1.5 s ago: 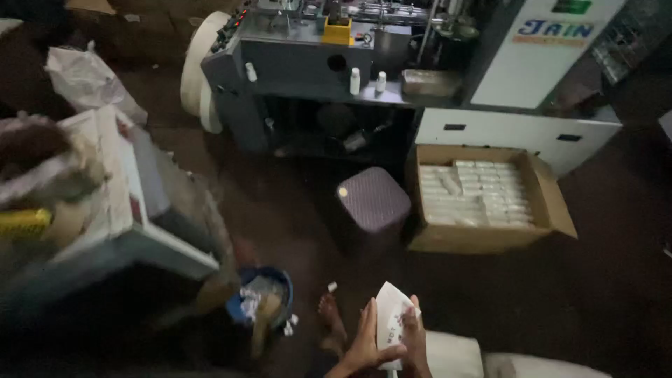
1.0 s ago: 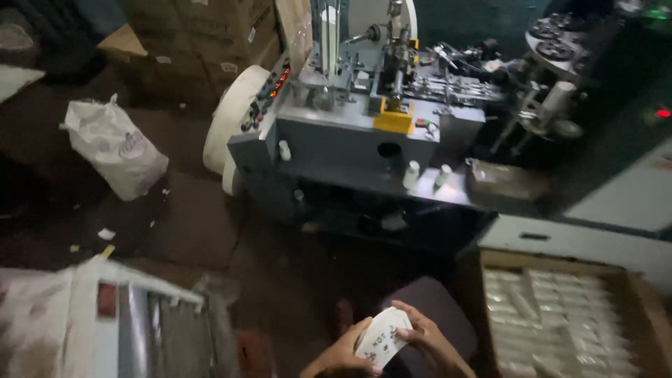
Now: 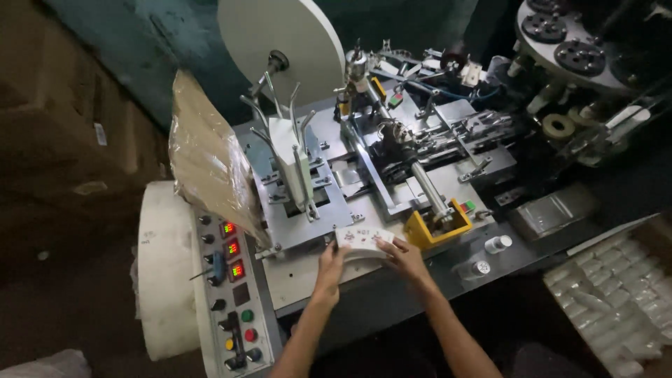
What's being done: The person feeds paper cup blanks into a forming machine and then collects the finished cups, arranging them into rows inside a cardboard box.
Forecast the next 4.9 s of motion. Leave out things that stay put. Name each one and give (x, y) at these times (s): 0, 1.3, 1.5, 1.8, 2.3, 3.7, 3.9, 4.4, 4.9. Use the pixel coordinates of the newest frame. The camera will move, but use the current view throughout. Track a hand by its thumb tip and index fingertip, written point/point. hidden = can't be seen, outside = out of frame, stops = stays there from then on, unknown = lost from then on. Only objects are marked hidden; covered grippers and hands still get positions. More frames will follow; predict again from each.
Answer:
stack of printed paper cup blanks: (364, 240) (390, 221) (390, 221) (390, 221) (390, 221) (390, 221) (390, 221) (379, 219) (385, 222)
thick bunch of fanned cup blanks: hidden (347, 231) (341, 236) (341, 255) (338, 249) (346, 258) (336, 251) (341, 256) (311, 259)
left hand: (347, 245)/(346, 238) (357, 234)/(353, 221) (346, 243)/(336, 220) (305, 256)/(289, 237) (340, 252)/(329, 235) (347, 242)/(341, 228) (341, 268)/(316, 227) (342, 270)/(326, 238) (360, 249)/(351, 222)
right hand: (384, 243)/(380, 237) (369, 251)/(367, 242) (360, 258)/(357, 243) (357, 270)/(353, 258) (359, 262)/(353, 249) (360, 256)/(362, 246) (350, 266)/(349, 255) (399, 237)/(398, 222) (370, 268)/(357, 246)

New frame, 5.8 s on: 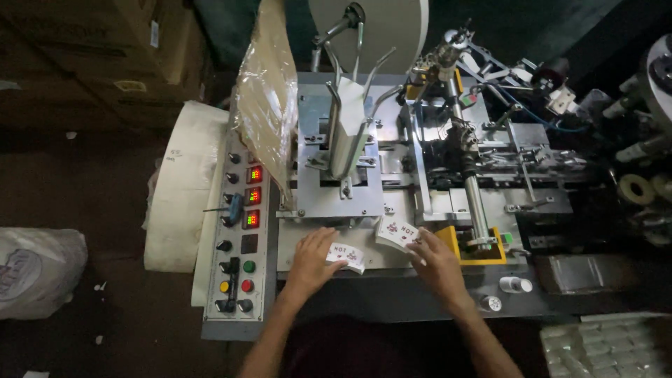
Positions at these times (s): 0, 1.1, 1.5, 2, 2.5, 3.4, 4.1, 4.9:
stack of printed paper cup blanks: (399, 234) (413, 239) (411, 229) (413, 238) (413, 238) (413, 238) (410, 229) (405, 241)
thick bunch of fanned cup blanks: (343, 257) (348, 257) (358, 256) (360, 264) (345, 258) (359, 263) (359, 252) (354, 265)
left hand: (345, 267)/(335, 232) (335, 271)/(337, 244) (373, 260)/(363, 226) (382, 248)/(379, 233) (329, 270)/(329, 243) (377, 253)/(376, 239) (356, 265)/(348, 225) (363, 243)/(361, 225)
right hand: (410, 255)/(414, 244) (359, 275)/(359, 260) (429, 249)/(427, 233) (383, 265)/(387, 254) (359, 276)/(357, 267) (383, 265)/(384, 254) (422, 249)/(419, 239) (372, 261)/(372, 247)

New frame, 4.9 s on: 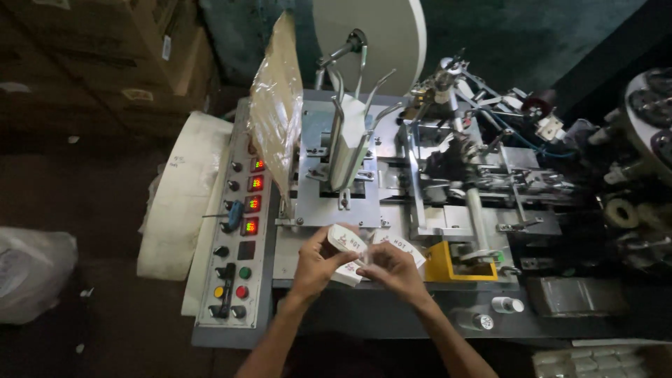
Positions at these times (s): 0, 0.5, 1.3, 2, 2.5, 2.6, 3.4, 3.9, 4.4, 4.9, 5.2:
thick bunch of fanned cup blanks: (346, 274) (337, 270) (348, 264) (324, 264) (342, 261) (347, 262) (349, 273) (341, 262) (331, 268) (331, 268) (320, 270)
left hand: (355, 251)/(353, 233) (335, 262)/(327, 238) (333, 280)/(334, 241) (372, 262)/(368, 244) (328, 273)/(330, 245) (329, 272)/(331, 243) (370, 259)/(365, 241) (328, 274)/(328, 245) (377, 272)/(363, 233) (356, 255)/(352, 243) (297, 248)/(283, 224)
right hand: (364, 270)/(364, 257) (345, 294)/(345, 263) (395, 263)/(399, 251) (375, 274)/(377, 263) (353, 279)/(353, 267) (374, 268)/(376, 258) (375, 275)/(372, 256) (357, 283)/(355, 274) (409, 270)/(408, 246) (361, 268)/(373, 263) (341, 284)/(341, 273)

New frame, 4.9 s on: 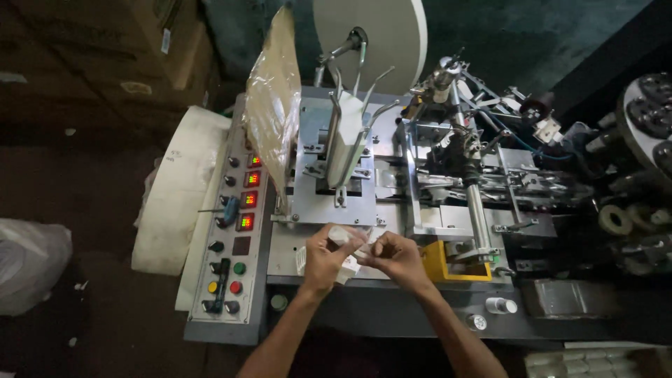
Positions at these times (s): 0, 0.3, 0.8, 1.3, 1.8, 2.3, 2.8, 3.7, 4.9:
stack of printed paper cup blanks: (384, 236) (384, 236) (384, 236) (384, 236) (400, 241) (409, 253) stops
thick bunch of fanned cup blanks: (335, 265) (325, 260) (342, 270) (343, 256) (350, 253) (328, 251) (343, 254) (345, 265) (345, 266)
left hand: (361, 246)/(358, 234) (304, 235)/(291, 211) (352, 252)/(350, 240) (330, 266)/(333, 235) (361, 264)/(347, 226) (382, 257)/(377, 234) (328, 262)/(335, 229) (327, 280)/(332, 238) (348, 271)/(331, 190)
right hand: (366, 259)/(377, 255) (345, 275)/(345, 263) (362, 268)/(370, 264) (356, 273)/(354, 262) (417, 261)/(423, 242) (374, 277)/(371, 253) (354, 267)/(356, 257) (352, 272)/(355, 240) (336, 281)/(358, 246)

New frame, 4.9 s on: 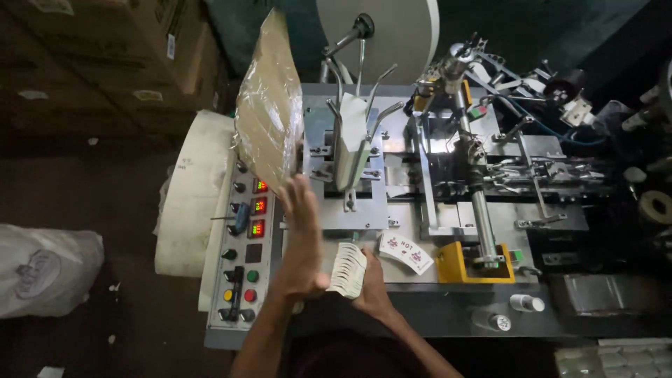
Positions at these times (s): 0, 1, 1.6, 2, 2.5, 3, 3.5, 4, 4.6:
thick bunch of fanned cup blanks: (348, 270) (309, 311) (342, 310) (352, 278) (376, 312) (364, 307) (353, 302) (343, 281) (341, 250)
left hand: (342, 278)/(322, 196) (347, 315)/(339, 298) (356, 338)/(352, 303) (343, 310)/(339, 280) (362, 316)/(382, 274) (394, 312)/(399, 278) (356, 277)/(384, 282) unknown
right hand: (341, 285)/(361, 249) (296, 315)/(270, 294) (322, 265)/(311, 249) (380, 314)/(374, 288) (364, 332)/(380, 305) (364, 318)/(364, 311) (349, 317)/(359, 300) (351, 293)/(360, 276) (345, 277)/(355, 233)

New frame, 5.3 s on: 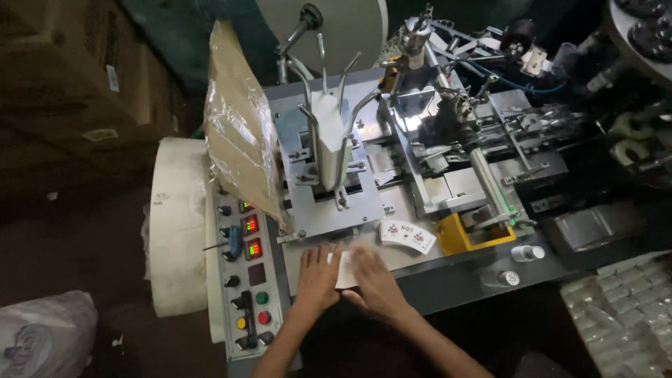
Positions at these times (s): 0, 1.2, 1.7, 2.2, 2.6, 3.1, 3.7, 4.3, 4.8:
stack of printed paper cup blanks: (407, 235) (407, 235) (411, 223) (406, 240) (398, 243) (398, 243) (398, 243) (398, 243) (388, 242)
thick bunch of fanned cup blanks: (344, 269) (348, 65) (324, 101) stops
small bunch of fanned cup blanks: hidden hidden hidden hidden (372, 261) (355, 276) (335, 276) (341, 277) (344, 279)
left hand: (332, 288)/(338, 245) (293, 58)/(306, 46) (305, 75)/(312, 77) (394, 271)/(376, 231) (376, 268)/(372, 251) (348, 285)/(334, 257) (385, 287)/(368, 243) (340, 292)/(324, 247) (336, 292)/(326, 259)
right hand: (353, 299)/(368, 258) (355, 101)/(361, 70) (427, 244)/(426, 226) (431, 264)/(427, 235) (389, 280)/(387, 267) (373, 284)/(368, 271) (406, 287)/(396, 256) (357, 290)/(355, 275) (407, 259)/(400, 249)

